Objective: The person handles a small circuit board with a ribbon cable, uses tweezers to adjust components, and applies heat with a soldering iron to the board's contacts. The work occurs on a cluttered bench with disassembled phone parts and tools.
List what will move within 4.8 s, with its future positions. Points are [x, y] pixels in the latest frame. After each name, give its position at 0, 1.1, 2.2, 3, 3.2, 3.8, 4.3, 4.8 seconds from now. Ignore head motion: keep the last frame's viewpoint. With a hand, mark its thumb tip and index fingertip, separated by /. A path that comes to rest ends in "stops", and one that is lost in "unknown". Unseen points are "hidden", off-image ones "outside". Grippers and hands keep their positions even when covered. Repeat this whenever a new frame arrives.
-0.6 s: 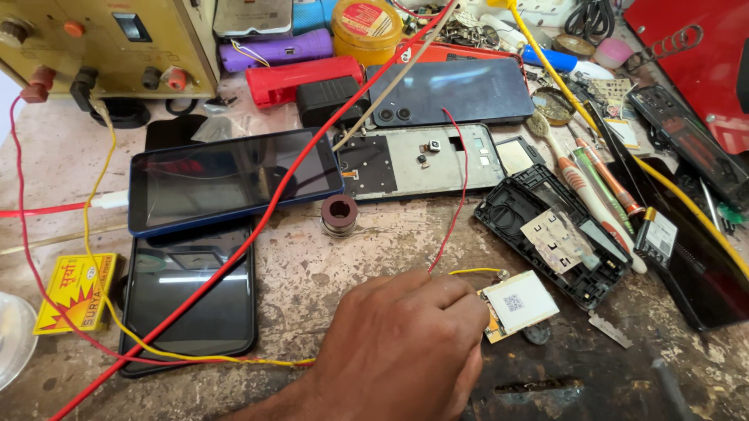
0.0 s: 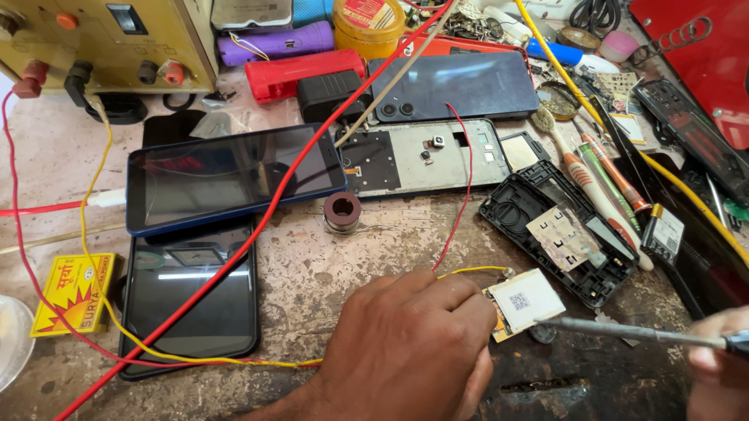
soldering iron with yellow and black handle: [700, 340] [637, 286] [633, 293] [634, 295] [636, 297] [637, 295] [643, 295] [645, 297]
left hand: [480, 357]/[473, 326] [477, 364]/[471, 330] [477, 364]/[469, 335] [477, 362]/[468, 333] [479, 362]/[472, 328] [468, 339]/[473, 320] [470, 346]/[469, 325] [475, 350]/[469, 329]
right hand: outside/[735, 305] [724, 232]/[703, 264] [716, 239]/[695, 274] [715, 243]/[701, 280] [716, 247]/[701, 286] [717, 251]/[705, 278] [741, 261]/[709, 270] [733, 261]/[708, 271]

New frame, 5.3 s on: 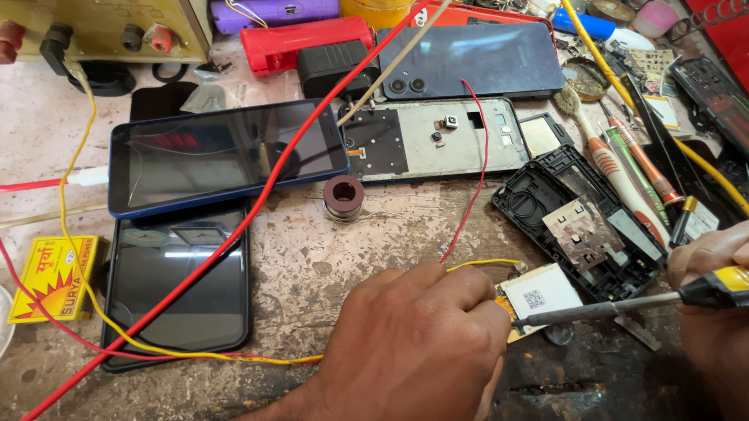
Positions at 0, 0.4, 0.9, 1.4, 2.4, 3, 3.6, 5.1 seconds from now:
right hand: outside/[739, 273] outside/[735, 268] outside/[730, 279] outside/[725, 296] outside/[736, 274] outside/[733, 282] outside/[738, 277] outside/[725, 283]

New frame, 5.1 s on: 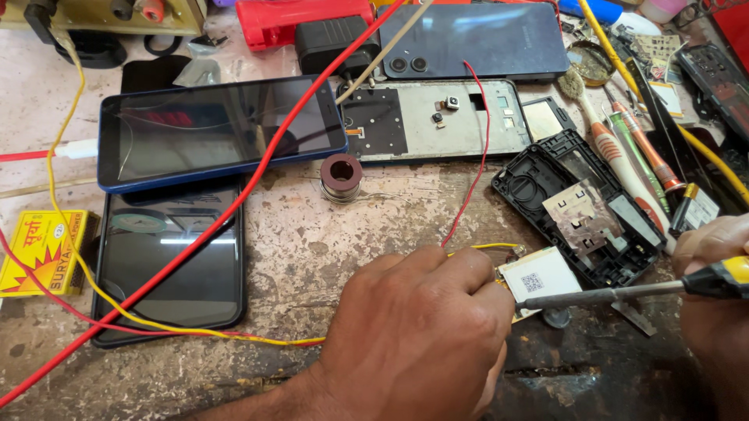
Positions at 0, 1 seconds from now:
left hand: [493, 333]/[483, 315] [471, 342]/[475, 320]

